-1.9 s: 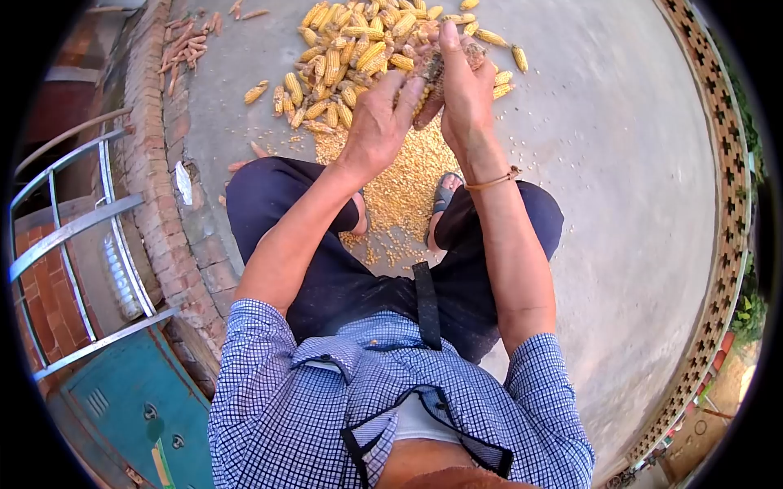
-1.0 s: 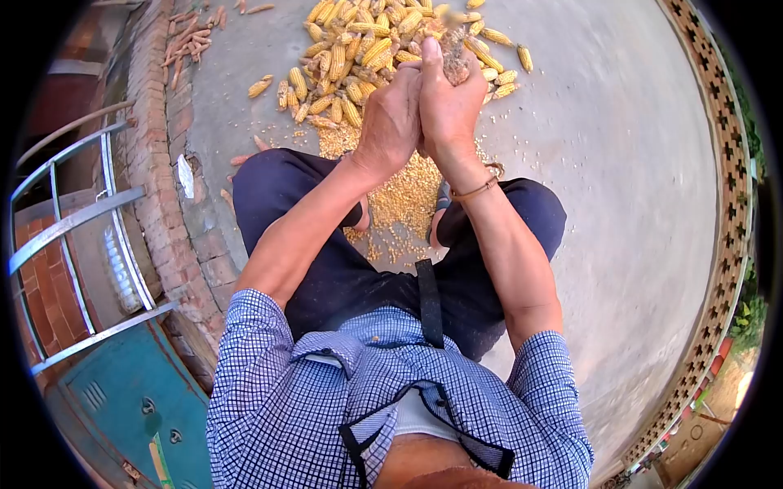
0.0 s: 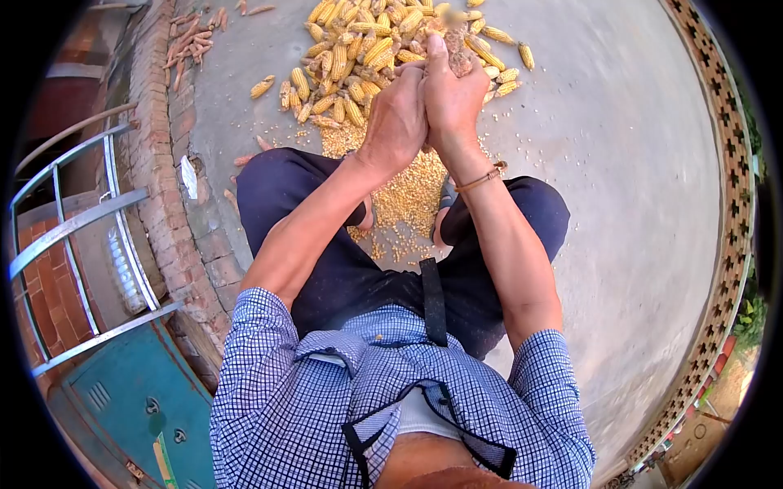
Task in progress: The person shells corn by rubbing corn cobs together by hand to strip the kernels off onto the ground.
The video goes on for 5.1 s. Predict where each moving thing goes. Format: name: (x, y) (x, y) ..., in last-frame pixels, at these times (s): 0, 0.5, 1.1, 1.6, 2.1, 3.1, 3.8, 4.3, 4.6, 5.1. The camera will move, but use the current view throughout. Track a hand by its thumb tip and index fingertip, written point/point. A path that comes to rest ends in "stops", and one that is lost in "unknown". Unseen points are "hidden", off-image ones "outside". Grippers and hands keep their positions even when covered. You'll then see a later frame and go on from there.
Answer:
partly shelled corn cob: (445, 59) (413, 56) (436, 64) (423, 52) (414, 48) (420, 48) (409, 54) (410, 68) (407, 53) (398, 58)
bare reddish corn cob: (455, 78) (432, 101) (437, 113) (422, 115) (435, 105) (432, 81) (424, 106) (439, 106) (427, 108) (436, 110)
left hand: (435, 81)/(431, 76) (400, 55)/(420, 59) (428, 77)/(427, 70) (410, 66)/(418, 79) (409, 68)/(429, 76) (414, 71)/(441, 82) (413, 65)/(437, 74) (407, 64)/(430, 66) (411, 64)/(436, 69) (404, 63)/(425, 62)
right hand: (434, 40)/(433, 50) (431, 36)/(414, 45) (427, 41)/(433, 55) (413, 51)/(404, 58) (408, 48)/(413, 58) (408, 47)/(436, 46) (389, 49)/(427, 48) (429, 32)/(424, 47) (399, 50)/(422, 60) (416, 41)/(418, 54)

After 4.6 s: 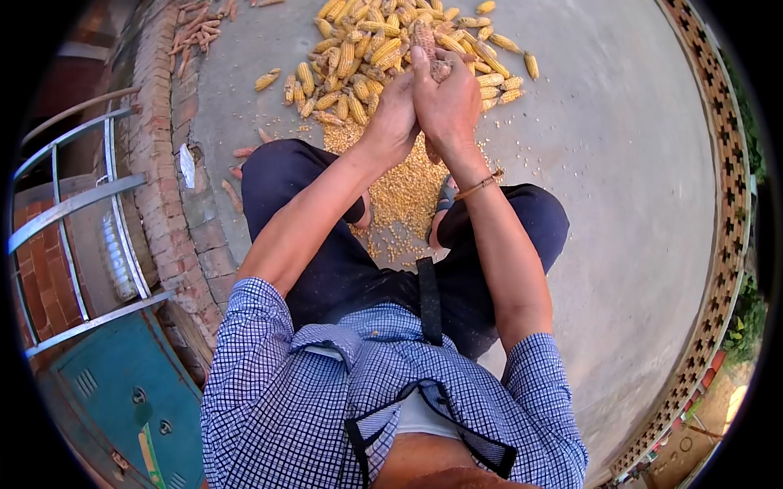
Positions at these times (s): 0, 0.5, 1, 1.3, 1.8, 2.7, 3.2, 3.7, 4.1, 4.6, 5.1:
partly shelled corn cob: (422, 55) (412, 59) (430, 56) (437, 67) (400, 47) (432, 68) (446, 91) (444, 76) (423, 80) (428, 89) (430, 89)
bare reddish corn cob: (437, 110) (445, 113) (442, 112) (466, 106) (445, 120) (453, 106) (470, 102) (489, 80) (483, 91) (482, 96) (477, 102)
left hand: (425, 66)/(448, 72) (418, 64)/(438, 65) (426, 76)/(443, 81) (435, 84)/(428, 92) (404, 46)/(403, 34) (431, 98)/(429, 80) (437, 112)/(430, 99) (448, 79)/(452, 93) (418, 56)/(455, 71) (430, 62)/(456, 86) (425, 61)/(448, 95)
right hand: (414, 52)/(435, 63) (431, 44)/(431, 56) (424, 51)/(436, 60) (451, 42)/(447, 48) (447, 48)/(433, 59) (451, 51)/(457, 45) (468, 47)/(457, 58) (493, 30)/(470, 45) (503, 34)/(482, 41) (456, 49)/(453, 45) (442, 60)/(445, 58)

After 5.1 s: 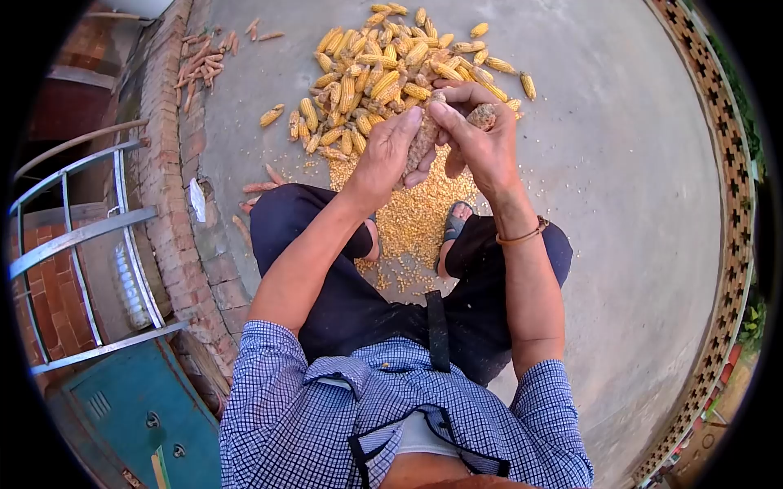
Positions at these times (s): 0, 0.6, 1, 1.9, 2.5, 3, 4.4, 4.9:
partly shelled corn cob: (423, 134) (426, 135) (425, 136) (426, 134) (418, 137) (418, 136) (405, 121) (422, 119)
bare reddish corn cob: (469, 144) (467, 146) (474, 146) (471, 151) (464, 155) stops
left hand: (417, 108)/(441, 139) (418, 117)/(441, 138) (411, 121)/(443, 134) (413, 121)/(440, 119) (412, 124)/(439, 130) (403, 121)/(428, 113) (413, 127)/(407, 110) (422, 136)/(414, 109)
right hand: (433, 106)/(436, 101) (433, 109)/(436, 103) (440, 119)/(438, 104) (444, 121)/(436, 112) (439, 117)/(430, 113) (435, 123)/(425, 119) (433, 118)/(428, 103) (441, 119)/(430, 108)

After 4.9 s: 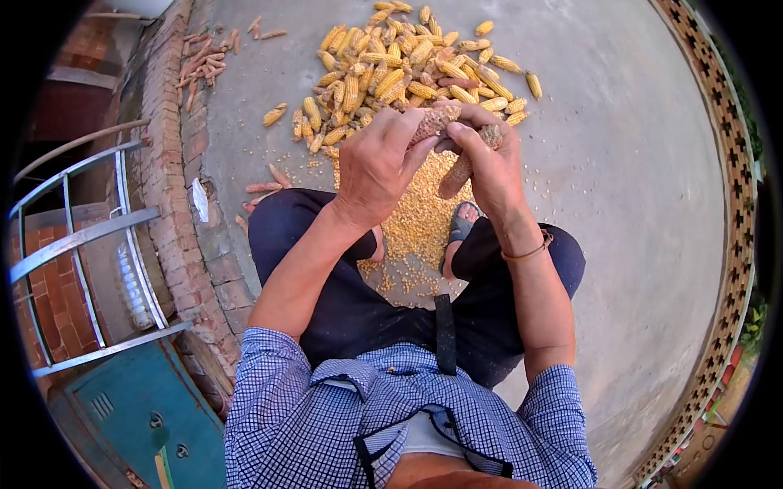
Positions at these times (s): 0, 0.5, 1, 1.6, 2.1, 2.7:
partly shelled corn cob: (431, 123) (391, 123) (391, 119) (407, 115) (426, 131) (423, 126)
bare reddish corn cob: (469, 163) (474, 162) (470, 169) (471, 165) (477, 152) (492, 156)
left hand: (430, 140)/(423, 112) (380, 102)/(415, 102) (375, 102)/(401, 93) (401, 114)/(415, 85) (425, 131)/(435, 109) (426, 144)/(399, 103)
right hand: (450, 124)/(438, 111) (444, 126)/(439, 115) (440, 123)/(438, 124) (447, 119)/(443, 115) (456, 114)/(451, 112) (474, 106)/(474, 107)

